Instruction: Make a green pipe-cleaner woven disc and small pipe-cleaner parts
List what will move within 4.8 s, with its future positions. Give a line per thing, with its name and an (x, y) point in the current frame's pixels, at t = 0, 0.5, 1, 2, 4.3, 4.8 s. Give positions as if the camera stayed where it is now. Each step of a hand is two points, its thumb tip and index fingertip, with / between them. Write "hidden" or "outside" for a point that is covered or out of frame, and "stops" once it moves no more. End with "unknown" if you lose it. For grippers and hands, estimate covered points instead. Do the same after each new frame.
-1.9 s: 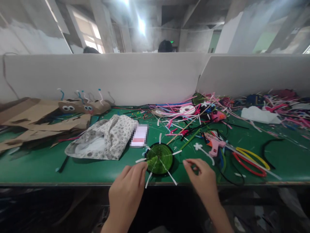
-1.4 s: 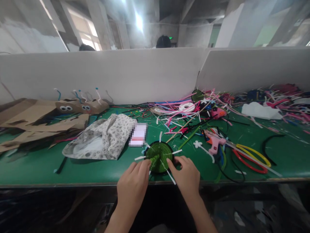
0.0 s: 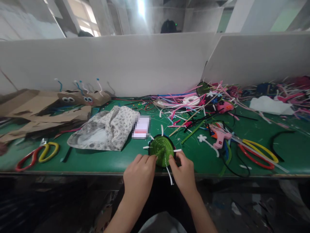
green woven pipe-cleaner disc with white spokes: (161, 151) (164, 150) (165, 158) (166, 158) (194, 86) (175, 96)
left hand: (154, 158)/(155, 160) (154, 150)/(156, 157) (163, 152)/(160, 151) (163, 155)/(158, 154) (141, 124)/(147, 129) (148, 130)/(154, 126)
right hand: (172, 156)/(172, 162) (172, 154)/(176, 162) (174, 154)/(180, 161) (174, 156)/(180, 163) (200, 87)/(200, 87) (202, 82)/(197, 88)

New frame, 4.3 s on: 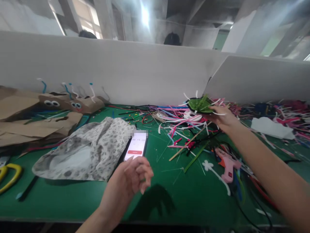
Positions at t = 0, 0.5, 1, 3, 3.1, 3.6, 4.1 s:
green woven pipe-cleaner disc with white spokes: (201, 105) (177, 111) stops
pink hot glue gun: (228, 163) (228, 163) (225, 160) (209, 141) stops
left hand: (139, 158)/(147, 166) (146, 157)/(154, 153) (146, 152)/(155, 144) (152, 151)/(166, 144) (153, 151)/(167, 144) (154, 153)/(168, 145) (156, 152)/(170, 146)
right hand: (208, 107)/(208, 107) (209, 101)/(202, 106) (220, 165)/(231, 171) (170, 159)/(171, 163) (172, 158)/(171, 163) (190, 157)/(186, 157) (185, 159)/(180, 156)

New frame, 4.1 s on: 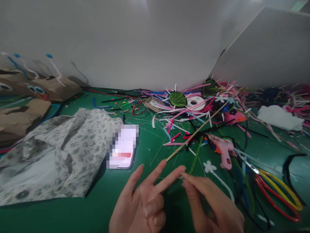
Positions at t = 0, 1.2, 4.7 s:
right hand: (189, 182)/(183, 179) (190, 178)/(184, 175) (219, 147)/(228, 149)

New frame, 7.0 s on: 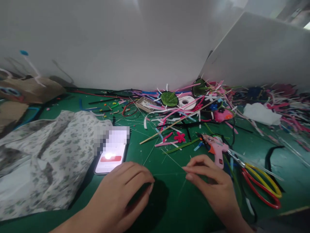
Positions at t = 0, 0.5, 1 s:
right hand: (185, 172)/(182, 170) (199, 180)/(195, 176) (188, 176)/(182, 172)

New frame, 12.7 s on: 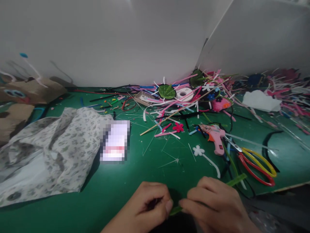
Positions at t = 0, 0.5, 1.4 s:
long green pipe cleaner: (203, 196) (170, 158) (183, 152)
left hand: (175, 202)/(160, 217) (171, 190)/(170, 212) (174, 190)/(172, 206)

